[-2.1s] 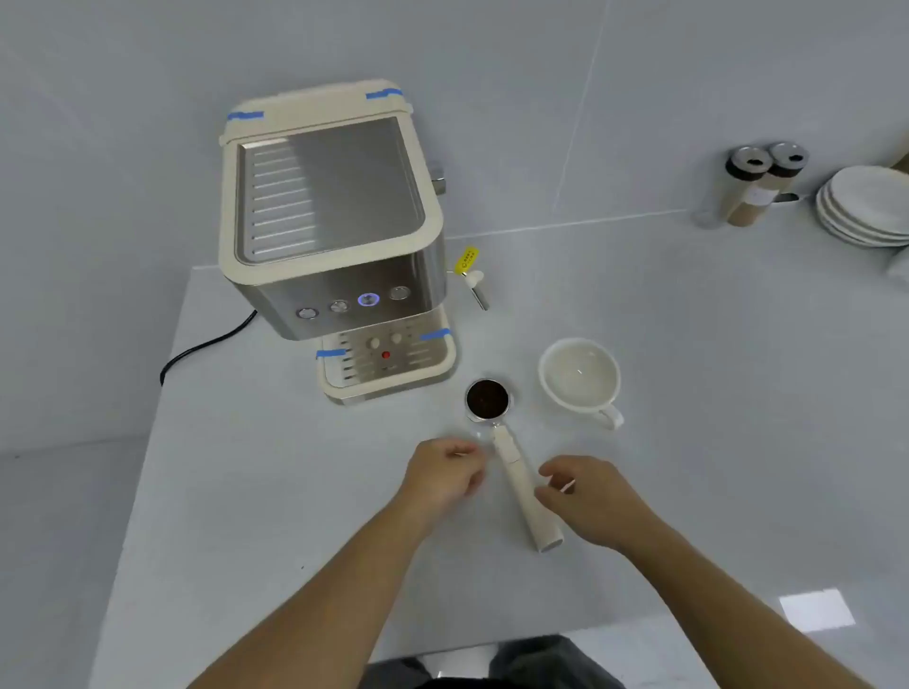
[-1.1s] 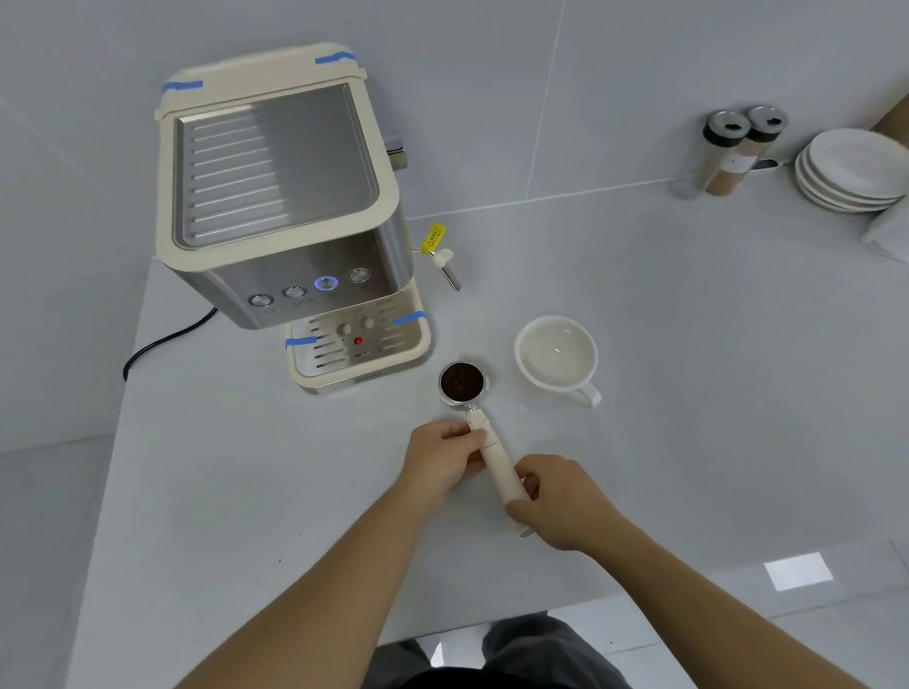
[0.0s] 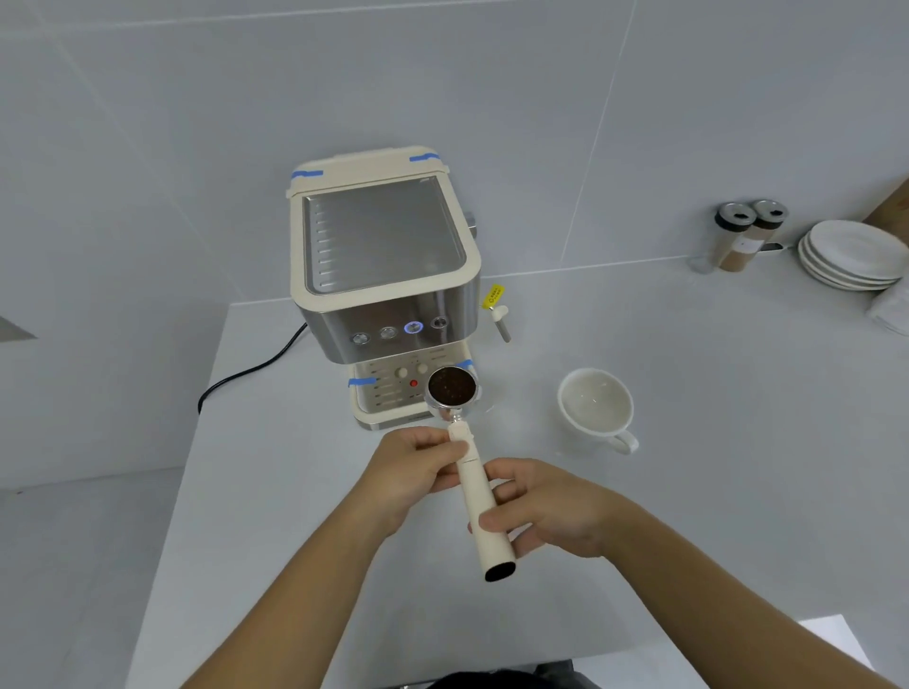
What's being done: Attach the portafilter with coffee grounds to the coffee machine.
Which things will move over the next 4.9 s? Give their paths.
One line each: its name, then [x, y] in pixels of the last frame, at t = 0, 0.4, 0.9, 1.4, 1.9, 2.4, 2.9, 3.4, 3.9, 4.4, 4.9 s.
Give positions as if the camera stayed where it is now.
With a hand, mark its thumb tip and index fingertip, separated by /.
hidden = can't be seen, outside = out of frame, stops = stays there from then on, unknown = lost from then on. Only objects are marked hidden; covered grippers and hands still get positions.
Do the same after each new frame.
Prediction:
cream-handled portafilter: [472, 472] [464, 465] [420, 427] [409, 400] [376, 390] [352, 383] [332, 377] [352, 388] [402, 394] [414, 391] [410, 392]
left hand: [464, 446]/[467, 444] [381, 345]/[387, 336] [428, 258]/[423, 226] [427, 258]/[422, 220] [426, 256]/[422, 224] [427, 258]/[427, 223] [427, 257]/[427, 222] [427, 258]/[428, 224] [425, 259]/[426, 222] [421, 261]/[425, 217] [414, 258]/[410, 242]
right hand: [481, 528]/[465, 491] [463, 517]/[456, 486] [413, 475]/[407, 443] [399, 441]/[390, 414] [351, 421]/[360, 393] [316, 402]/[342, 380] [295, 387]/[329, 371] [323, 409]/[341, 377] [391, 398]/[382, 396] [404, 402]/[393, 396] [425, 412]/[415, 411]

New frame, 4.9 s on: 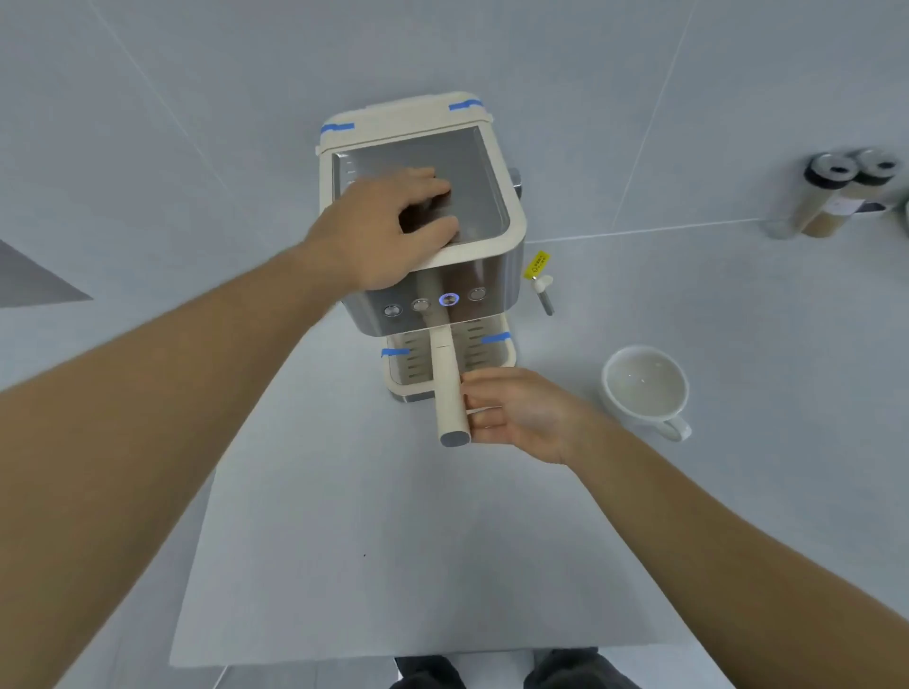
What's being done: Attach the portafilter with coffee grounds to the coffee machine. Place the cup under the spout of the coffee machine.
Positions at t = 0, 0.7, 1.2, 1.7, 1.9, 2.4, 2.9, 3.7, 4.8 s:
white cup: [645, 386] [645, 386] [650, 383] [643, 380] [611, 375] [517, 363] [488, 349] [479, 342] [477, 339]
left hand: [451, 221]/[447, 203] [590, 414]/[607, 413] [635, 406]/[642, 408] [631, 403]/[634, 391] [601, 401]/[598, 386] [519, 390]/[512, 373] [481, 378]/[478, 366] [504, 379]/[474, 354] [503, 375]/[478, 350]
right hand: [460, 388]/[449, 387] [702, 380]/[684, 378] [691, 406]/[681, 392] [680, 394]/[662, 370] [649, 386]/[626, 364] [550, 373]/[526, 348] [516, 352]/[503, 334] [498, 339]/[487, 329] [500, 359]/[479, 346]

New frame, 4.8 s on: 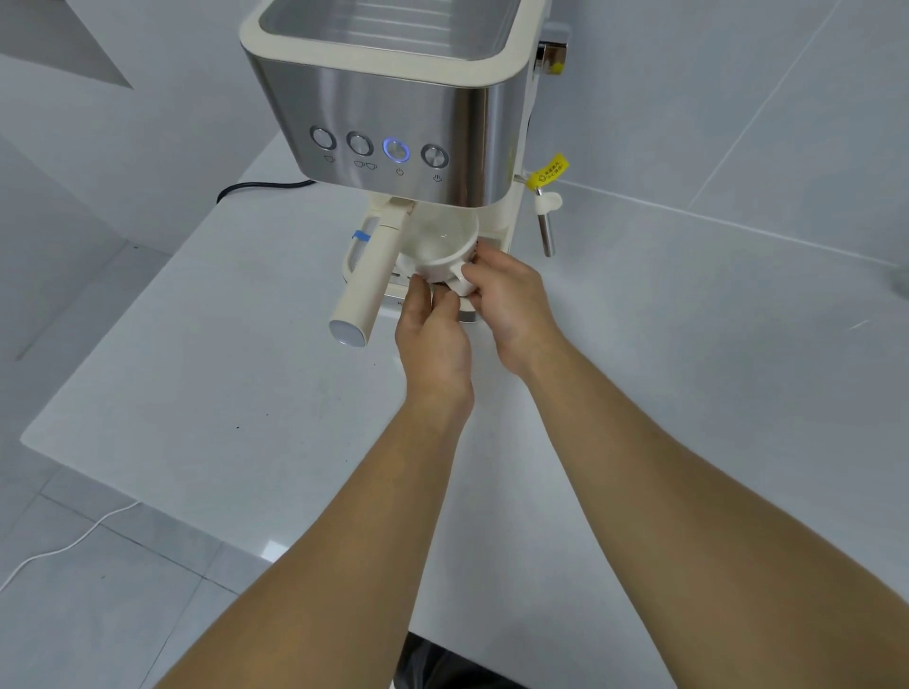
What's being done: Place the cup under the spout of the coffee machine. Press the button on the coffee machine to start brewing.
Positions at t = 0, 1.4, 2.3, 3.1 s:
white cup: [438, 241] [401, 230] stops
left hand: [455, 300]/[442, 262] [301, 46]/[339, 21] [321, 59]/[370, 16] [332, 69]/outside
right hand: [461, 281]/[443, 256] [423, 115]/[434, 59] [400, 159]/[433, 57] [398, 83]/[425, 50]

